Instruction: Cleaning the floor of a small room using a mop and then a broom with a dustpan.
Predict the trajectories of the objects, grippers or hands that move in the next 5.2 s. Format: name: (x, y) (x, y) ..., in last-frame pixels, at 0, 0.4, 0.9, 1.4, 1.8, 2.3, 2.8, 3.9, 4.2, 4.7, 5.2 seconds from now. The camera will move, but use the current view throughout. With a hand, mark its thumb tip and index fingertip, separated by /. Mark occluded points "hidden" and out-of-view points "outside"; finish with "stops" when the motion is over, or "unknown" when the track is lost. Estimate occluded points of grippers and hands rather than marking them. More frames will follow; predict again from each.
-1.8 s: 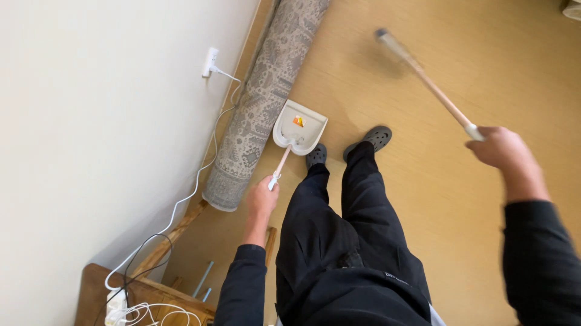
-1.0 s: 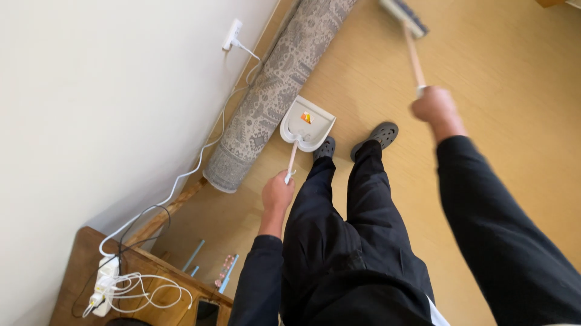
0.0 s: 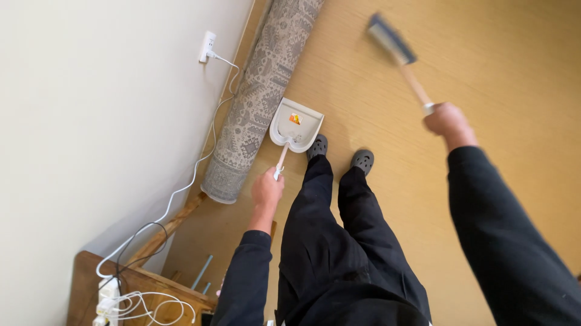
white long-handled dustpan: (294, 129) (299, 133) (298, 130) (281, 137) (268, 154) (327, 165) (436, 226) outside outside outside outside
broom with pink handle and blue bristles: (406, 71) (385, 125) (382, 96) (369, 85) (308, 131) (425, 185) (470, 314) outside outside outside outside
left hand: (280, 172)/(277, 168) (280, 171)/(276, 165) (283, 172)/(279, 165) (269, 182)/(266, 176) (261, 192)/(259, 188) (306, 200)/(304, 188) (398, 231)/(401, 219) outside outside outside outside
right hand: (429, 118)/(431, 117) (451, 159)/(452, 148) (416, 137)/(413, 132) (420, 114)/(424, 107) (345, 158)/(348, 156) (476, 251)/(477, 248) outside outside outside outside outside

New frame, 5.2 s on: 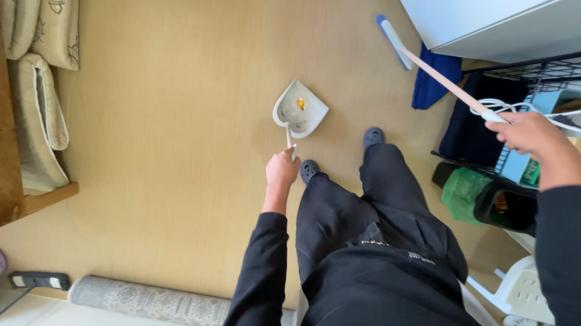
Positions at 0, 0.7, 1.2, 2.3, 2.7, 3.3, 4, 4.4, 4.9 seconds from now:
white long-handled dustpan: (298, 111) (339, 142) (325, 163) (269, 162) (216, 129) (180, 74) (121, 6) (121, 21) (134, 54)
broom with pink handle and blue bristles: (436, 75) (437, 81) (376, 145) (267, 49) (201, 31) outside outside outside (132, 12)
left hand: (297, 160)/(293, 149) (350, 190)/(341, 181) (349, 201)/(340, 194) (291, 186)/(287, 190) (242, 150)/(239, 154) (197, 78)/(193, 85) (149, 11)/(151, 23) (149, 9)/(150, 19) (152, 36)/(154, 44)
right hand: (487, 128)/(485, 124) (516, 88)/(512, 84) (445, 131)/(439, 122) outside outside outside outside outside outside

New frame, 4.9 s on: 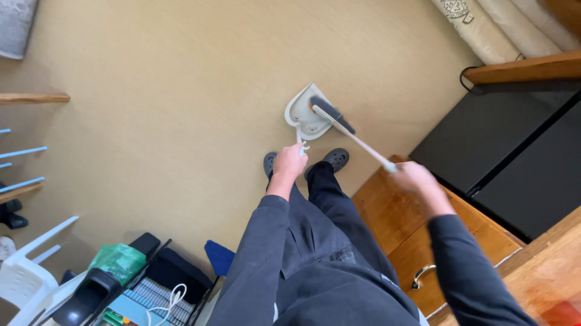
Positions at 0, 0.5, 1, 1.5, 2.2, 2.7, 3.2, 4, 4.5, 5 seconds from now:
white long-handled dustpan: (306, 117) (240, 93) (205, 94) (187, 121) (189, 135) (187, 136) (188, 114) (176, 116) (180, 117) (180, 112)
broom with pink handle and blue bristles: (352, 137) (389, 57) (268, 76) (231, 57) (244, 102) (235, 122) (242, 98) (226, 103) (250, 107) (242, 100)
left hand: (302, 155)/(301, 145) (228, 136)/(227, 126) (204, 128)/(203, 121) (187, 146)/(187, 144) (191, 166)/(189, 163) (192, 165)/(191, 162) (198, 139)/(199, 137) (183, 139)/(181, 136) (178, 151)/(177, 144) (164, 148)/(165, 141)
right hand: (395, 174)/(398, 171) (410, 108)/(416, 108) (314, 92)/(321, 89) (263, 75)/(268, 72) (282, 101)/(288, 96) (273, 120)/(279, 115) (260, 124)/(265, 128) (264, 102)/(267, 98) (263, 135)/(268, 139) (289, 126)/(295, 121)

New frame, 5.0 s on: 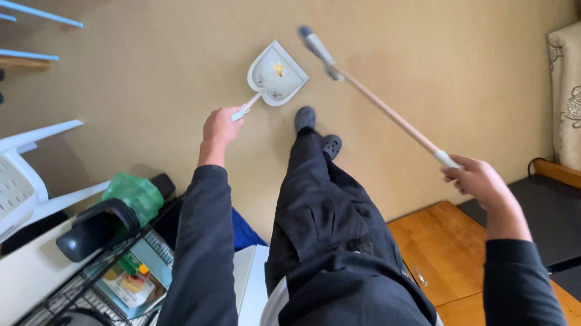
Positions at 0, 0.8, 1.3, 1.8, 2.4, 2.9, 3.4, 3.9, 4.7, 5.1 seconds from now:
white long-handled dustpan: (275, 78) (264, 85) (254, 116) (239, 137) (222, 141) (216, 142) (232, 149) (236, 113) (213, 112) (201, 123)
broom with pink handle and blue bristles: (373, 98) (347, 64) (295, 106) (271, 84) (221, 98) (256, 77) (306, 132) (356, 102) (231, 50) (230, 51)
left hand: (242, 123)/(242, 111) (250, 144)/(247, 131) (242, 162)/(238, 154) (243, 178)/(237, 172) (233, 183)/(227, 182) (222, 191)/(215, 186) (233, 189)/(226, 184) (226, 152)/(220, 148) (218, 149)/(213, 146) (214, 156)/(207, 153)
right hand: (443, 172)/(441, 161) (424, 73)/(423, 64) (333, 120)/(337, 116) (302, 107)/(305, 101) (262, 121)/(259, 109) (307, 90)/(309, 85) (372, 130)/(373, 129) (400, 131)/(405, 128) (281, 76)/(288, 73) (258, 66)/(261, 62)

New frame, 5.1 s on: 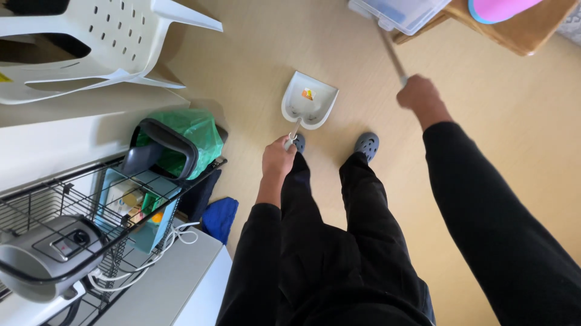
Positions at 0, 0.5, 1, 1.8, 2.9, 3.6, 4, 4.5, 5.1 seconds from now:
white long-handled dustpan: (308, 104) (319, 101) (324, 92) (331, 114) (235, 175) (311, 227) (322, 223) (328, 223) (337, 229)
broom with pink handle and blue bristles: (392, 54) (428, 40) (406, 78) (454, 111) (193, 106) (250, 174) (242, 168) (259, 180) (286, 227)
left hand: (294, 145)/(288, 135) (309, 146)/(305, 137) (311, 144)/(306, 133) (308, 165)/(307, 155) (266, 207)/(264, 205) (338, 233)/(339, 229) (354, 226)/(354, 222) (365, 232)/(364, 228) (361, 229)/(365, 225)
right hand: (407, 91)/(410, 88) (450, 92)/(457, 84) (485, 125)/(489, 116) (539, 174)/(533, 167) (227, 79)/(223, 69) (201, 150)/(202, 146) (243, 145)/(239, 139) (234, 159)/(230, 149) (241, 213)/(241, 206)

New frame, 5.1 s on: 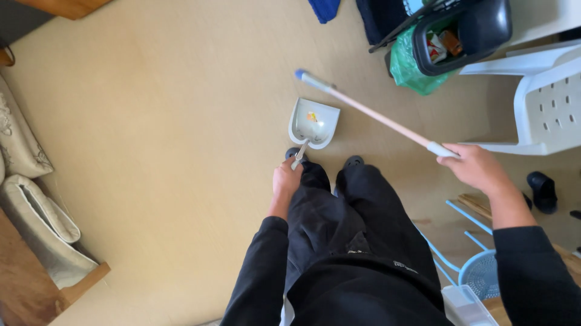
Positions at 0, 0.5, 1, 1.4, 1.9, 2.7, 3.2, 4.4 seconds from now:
white long-handled dustpan: (312, 127) (282, 109) (272, 96) (280, 92) (282, 95) (260, 83) (252, 90) (204, 90)
broom with pink handle and blue bristles: (372, 113) (326, 42) (358, 51) (332, 92) (337, 80) (330, 41) (322, 6) outside
left hand: (301, 165)/(296, 156) (287, 149)/(280, 143) (276, 143)/(269, 135) (283, 139)/(278, 130) (283, 140)/(276, 132) (275, 122)/(267, 115) (264, 127)/(259, 123) (241, 132)/(234, 129)
right hand: (438, 161)/(440, 148) (364, 86)/(364, 76) (421, 91)/(422, 79) (399, 103)/(396, 95) (371, 115)/(371, 108) (365, 85)/(368, 79) (420, 15)/(415, 1) outside

